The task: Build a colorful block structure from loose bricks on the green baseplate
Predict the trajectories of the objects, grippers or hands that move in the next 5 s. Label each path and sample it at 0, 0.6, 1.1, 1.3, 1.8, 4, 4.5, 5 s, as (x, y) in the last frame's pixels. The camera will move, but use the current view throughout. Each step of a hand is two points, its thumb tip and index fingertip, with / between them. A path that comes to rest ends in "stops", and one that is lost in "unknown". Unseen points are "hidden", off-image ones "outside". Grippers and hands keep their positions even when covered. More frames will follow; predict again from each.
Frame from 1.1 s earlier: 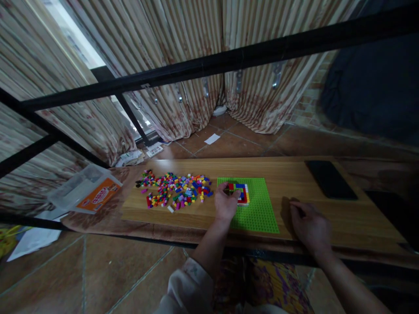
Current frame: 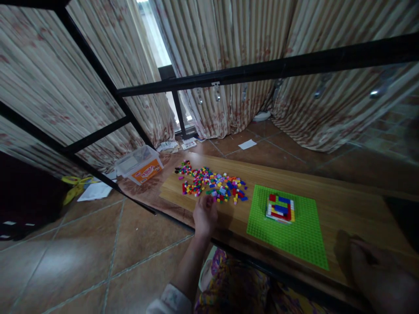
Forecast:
left hand: (214, 202)/(214, 198) (224, 192)/(225, 186) (267, 211)/(271, 195) (268, 210)/(274, 192) (264, 204)/(264, 190) (207, 207)/(207, 201) (211, 201)/(212, 197) (220, 205)/(221, 200)

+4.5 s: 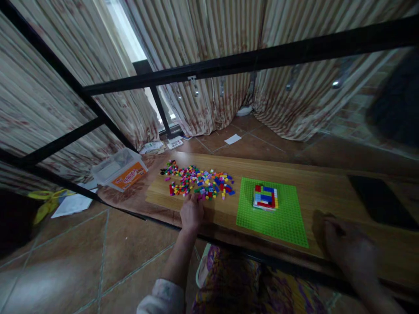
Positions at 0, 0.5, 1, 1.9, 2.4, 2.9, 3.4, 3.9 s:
pink brick: (200, 198) (207, 197) (248, 202) (252, 204) (228, 206) hidden hidden hidden
left hand: (200, 199)/(200, 196) (208, 202)/(210, 197) (249, 204)/(248, 201) (252, 205)/(253, 201) (225, 206)/(231, 204) (210, 202)/(214, 196) (217, 185)/(220, 181) (227, 186)/(226, 183)

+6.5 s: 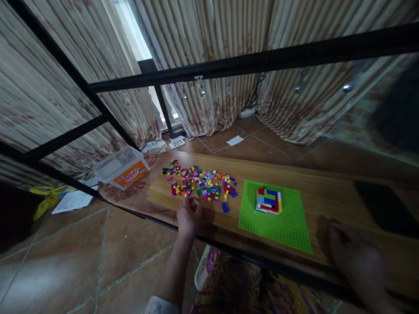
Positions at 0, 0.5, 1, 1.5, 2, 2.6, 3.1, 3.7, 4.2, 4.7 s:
long white brick: (192, 197) (253, 213) (271, 204) (268, 205) (268, 204) hidden hidden hidden (269, 198) (269, 202)
left hand: (198, 204)/(196, 199) (256, 218)/(256, 209) (276, 209)/(273, 201) (272, 206)/(272, 205) (264, 208)/(272, 207) (274, 205)/(280, 199) (270, 204)/(282, 195) (269, 202)/(279, 198) (269, 200)/(278, 188) (265, 197)/(261, 179)

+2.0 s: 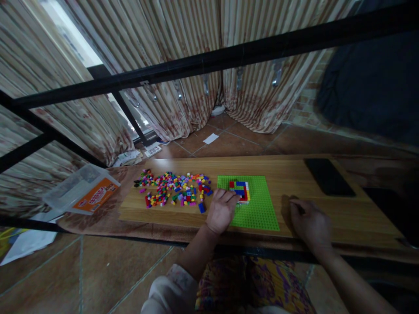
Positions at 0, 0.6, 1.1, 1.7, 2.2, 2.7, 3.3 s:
left hand: (235, 202)/(242, 199) (242, 197)/(246, 190) (239, 196)/(247, 186) (238, 194)/(246, 189) (238, 193)/(244, 180) (236, 191)/(230, 174) (236, 189)/(234, 176)

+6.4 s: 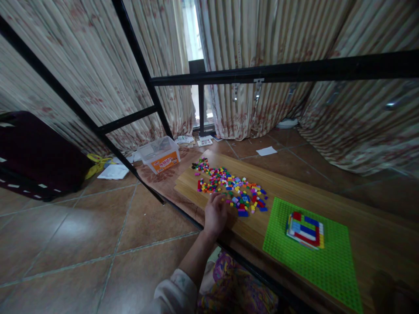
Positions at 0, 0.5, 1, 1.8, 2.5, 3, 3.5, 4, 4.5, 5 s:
red brick: (200, 187) (199, 185) (200, 183) (201, 180) (243, 211) (263, 228) (301, 232) (300, 233) (306, 235) (298, 233)
left hand: (222, 202)/(227, 196) (200, 187)/(197, 181) (201, 184)/(200, 182) (202, 182)/(200, 181) (240, 210)/(242, 207) (260, 229)/(263, 231) (296, 232)/(306, 234) (302, 234)/(309, 236) (301, 231)/(306, 231) (297, 224)/(292, 220)

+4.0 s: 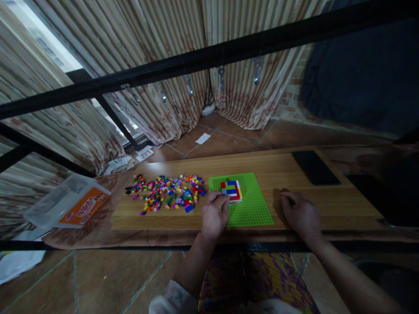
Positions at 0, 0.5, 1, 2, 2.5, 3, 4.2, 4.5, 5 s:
left hand: (228, 201)/(233, 199) (228, 198)/(230, 197) (224, 195)/(222, 193) (159, 215)/(160, 213) (175, 242)/(175, 236) (190, 263)/(192, 258) (169, 301)/(172, 294) (178, 301)/(183, 292) (183, 248)/(187, 243)
right hand: (284, 197)/(282, 196) (236, 193)/(240, 184) (233, 195)/(238, 187) (255, 210)/(253, 207) (254, 213)/(248, 211) (255, 218)/(247, 214) (256, 217)/(250, 212) (259, 221)/(252, 216) (264, 224)/(257, 220)

